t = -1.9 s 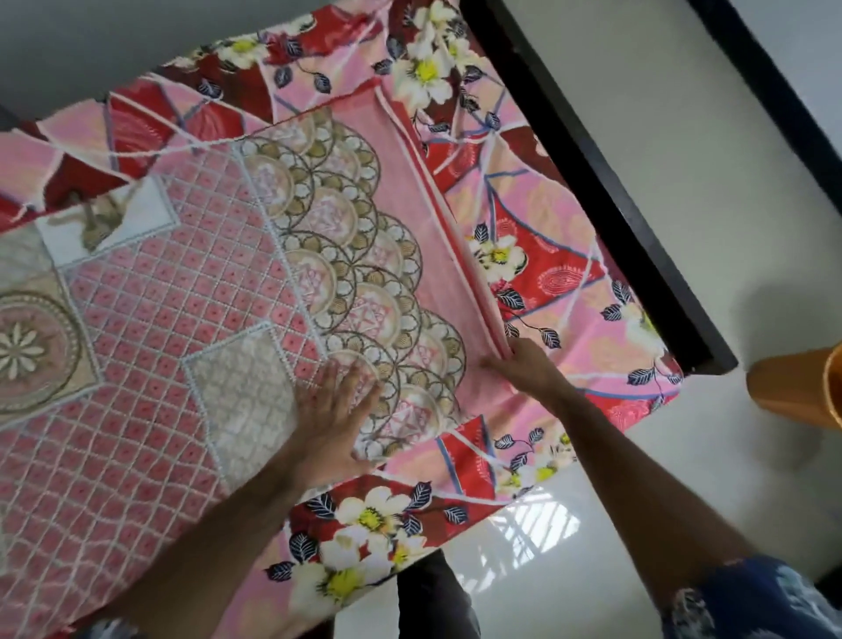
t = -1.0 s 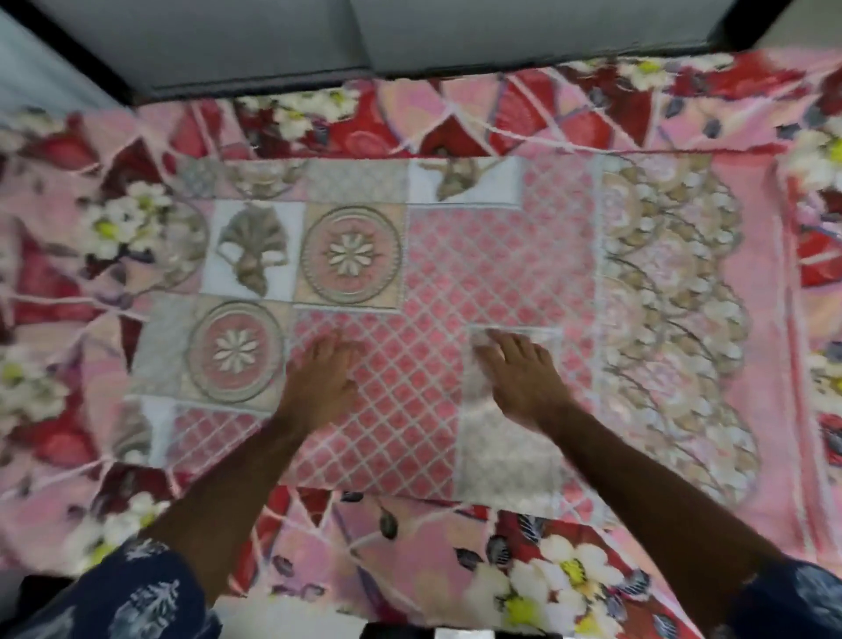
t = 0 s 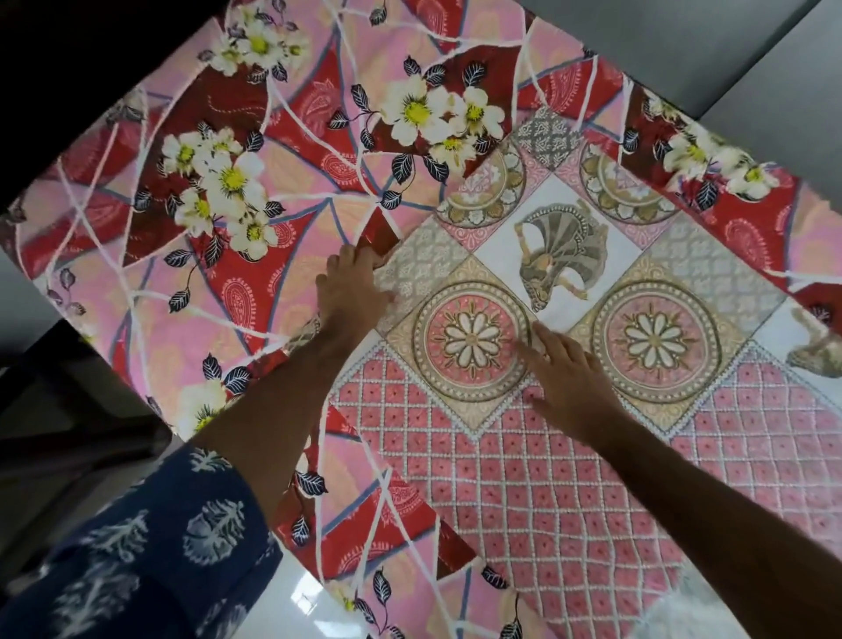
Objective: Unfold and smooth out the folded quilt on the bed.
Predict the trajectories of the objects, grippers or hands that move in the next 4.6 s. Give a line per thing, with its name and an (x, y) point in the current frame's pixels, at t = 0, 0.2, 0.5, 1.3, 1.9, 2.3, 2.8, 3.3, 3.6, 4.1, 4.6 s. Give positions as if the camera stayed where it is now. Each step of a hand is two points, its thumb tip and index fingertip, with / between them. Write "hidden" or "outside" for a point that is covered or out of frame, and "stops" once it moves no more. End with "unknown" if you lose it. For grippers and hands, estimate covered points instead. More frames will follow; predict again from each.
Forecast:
pink lattice and medallion patterned quilt: (579, 455) (581, 454) (585, 442) (547, 411) (548, 415) (550, 415) (586, 424) (603, 450) (651, 520) hidden hidden
left hand: (396, 296)/(376, 268) (378, 280)/(371, 270) (380, 289)/(378, 277) (363, 303)/(356, 283) (365, 302)/(355, 285) (366, 304)/(352, 283) (354, 317)/(362, 304) (354, 320)/(357, 306) (379, 378)/(378, 362) unknown
right hand: (527, 396)/(516, 333) (527, 398)/(515, 334) (504, 351)/(491, 304) (415, 261)/(399, 233) (419, 262)/(401, 240) (420, 258)/(409, 240) (529, 242)/(504, 226) (647, 296)/(643, 289) (762, 534)/(770, 560) unknown

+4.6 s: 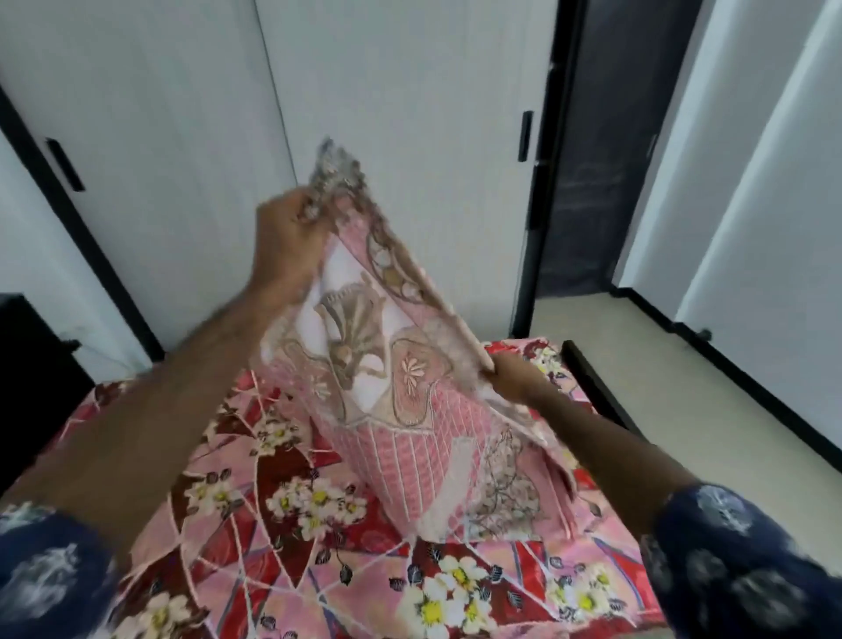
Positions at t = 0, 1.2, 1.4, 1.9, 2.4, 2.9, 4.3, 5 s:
pink lattice and medallion patterned quilt: (401, 408) (690, 217) (776, 228) outside outside outside outside outside
left hand: (345, 196)/(340, 210) outside outside outside outside outside/(788, 18) outside outside
right hand: (485, 371)/(482, 375) outside outside outside outside outside (795, 164)/(777, 160) (767, 203)/(768, 211)

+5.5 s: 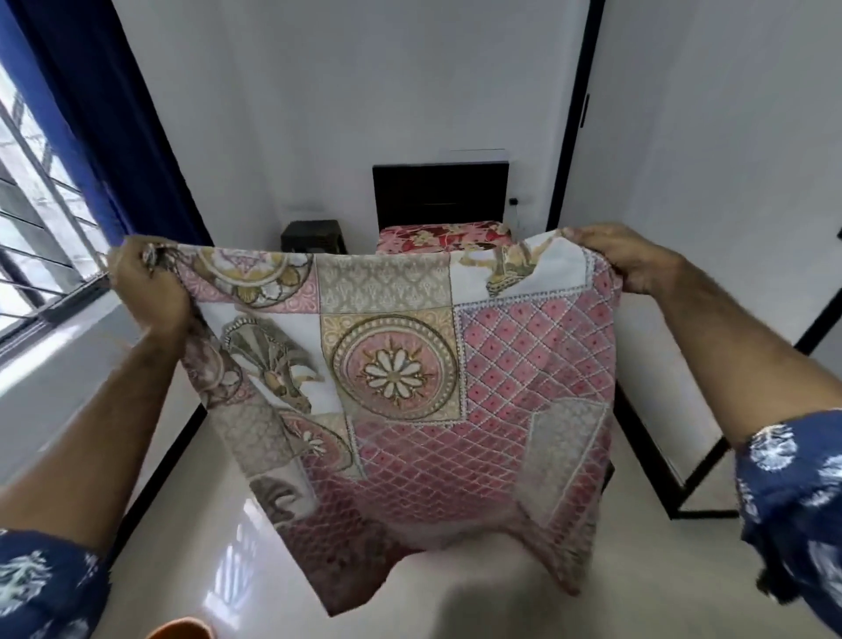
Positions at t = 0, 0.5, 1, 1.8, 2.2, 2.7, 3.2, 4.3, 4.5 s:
pink lattice and medallion patterned quilt: (414, 422) (469, 383) (442, 348) (445, 394) (448, 399) (453, 392) (465, 385) (490, 390) (483, 389)
left hand: (150, 274)/(170, 249) (284, 264)/(289, 249) (302, 239)/(303, 238) (446, 360)/(447, 353) (478, 383)/(470, 368) (481, 383)/(471, 367) (483, 383)/(474, 367) (536, 364)/(521, 357) (535, 363)/(521, 356)
right hand: (559, 241)/(553, 247) (561, 251)/(567, 265) (515, 234)/(527, 243) (526, 351)/(525, 349) (521, 338)/(525, 339) (535, 333)/(526, 328) (550, 322)/(547, 323) (570, 383)/(568, 387) (585, 387)/(580, 385)

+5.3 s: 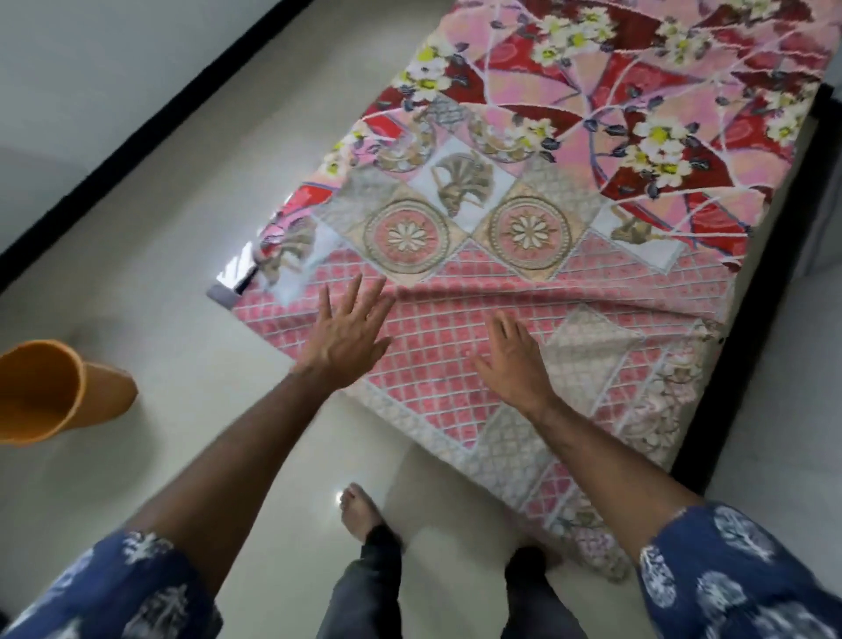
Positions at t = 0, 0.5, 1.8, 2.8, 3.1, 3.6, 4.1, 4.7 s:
pink lattice and medallion patterned quilt: (507, 323) (507, 323) (507, 323) (463, 311) (476, 321) (476, 303) (442, 282) (435, 266)
left hand: (392, 335)/(391, 289) (211, 243)/(222, 196) outside (451, 104)/(466, 105) (445, 115)/(463, 115) (413, 85)/(417, 90) (354, 80)/(364, 85) (356, 68)/(365, 68)
right hand: (472, 355)/(491, 316) (323, 265)/(347, 221) (308, 38)/(353, 35) (367, 173)/(401, 180) (337, 209)/(371, 222) (269, 237)/(306, 251) (186, 221)/(229, 238) (192, 203)/(228, 219)

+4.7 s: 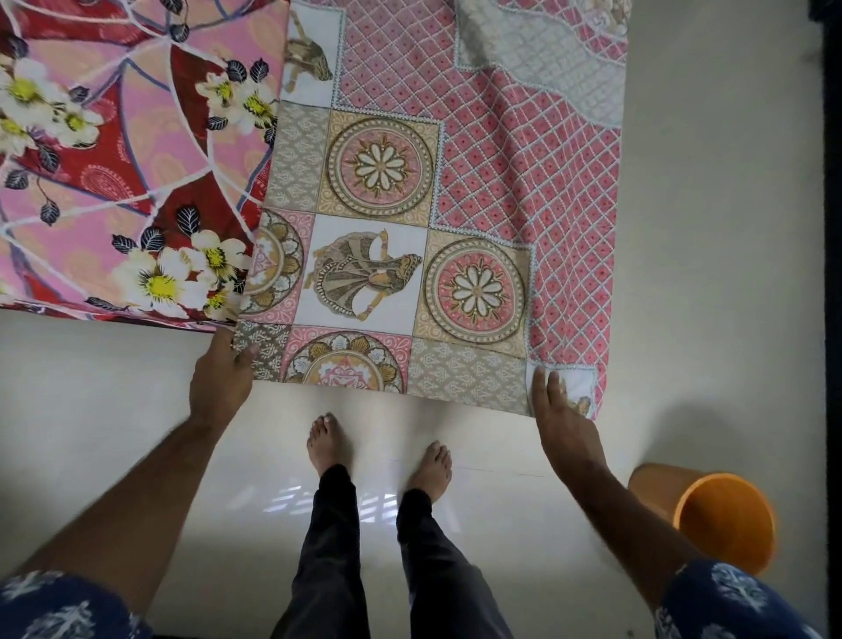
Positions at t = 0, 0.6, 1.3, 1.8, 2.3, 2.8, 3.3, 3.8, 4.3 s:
pink lattice and medallion patterned quilt: (447, 165) (459, 164) (458, 146) (458, 133) (496, 69) (483, 61) (486, 30) outside outside
left hand: (254, 349)/(243, 343) (271, 344)/(239, 309) (430, 230)/(411, 192) (443, 212)/(408, 199) (482, 130)/(443, 111) (476, 154)/(438, 143) (486, 110)/(447, 113) outside outside/(470, 4)
right hand: (558, 425)/(545, 379) (562, 415)/(552, 407) (486, 228)/(478, 194) (519, 148)/(529, 106) (599, 92)/(568, 55) outside outside outside outside

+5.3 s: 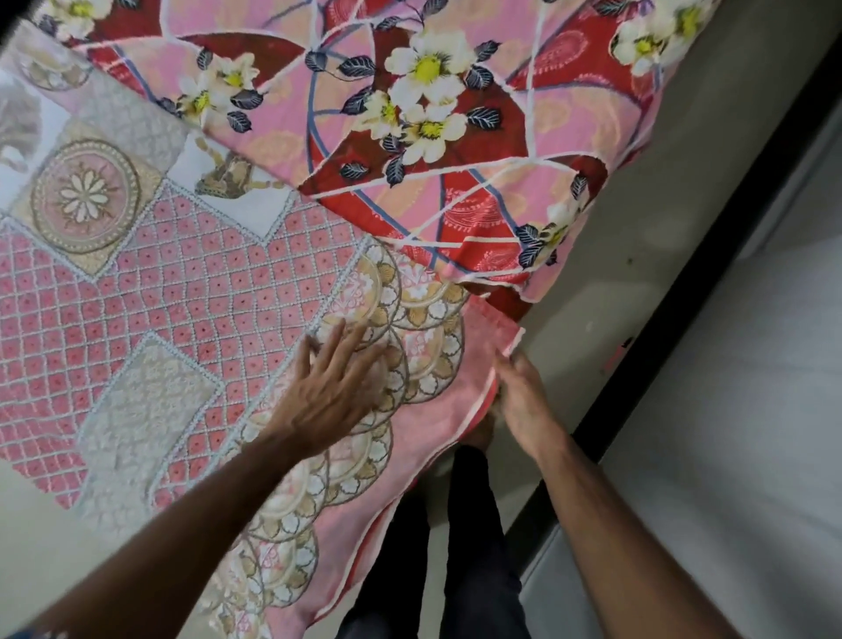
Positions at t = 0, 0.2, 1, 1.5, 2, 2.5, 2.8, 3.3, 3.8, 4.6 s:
pink lattice and medallion patterned quilt: (191, 329) (218, 317) (220, 321) (176, 308) (175, 319) (180, 317) (161, 330) (176, 350) (220, 396) (160, 404)
left hand: (381, 394)/(376, 347) (422, 342)/(418, 295) (441, 343)/(435, 292) (431, 398)/(428, 325) (377, 398)/(334, 350) (383, 335)/(345, 292) (473, 370)/(466, 320) (243, 422)/(227, 388) (351, 471)/(337, 422) (191, 498)/(155, 468)
right hand: (482, 348)/(474, 336) (517, 300)/(486, 315) (533, 301)/(541, 302) (494, 327)/(518, 324) (373, 370)/(346, 322) (421, 254)/(408, 207) (330, 273)/(290, 250) (364, 292)/(356, 236) (296, 324)/(262, 285) (209, 461)/(168, 430)

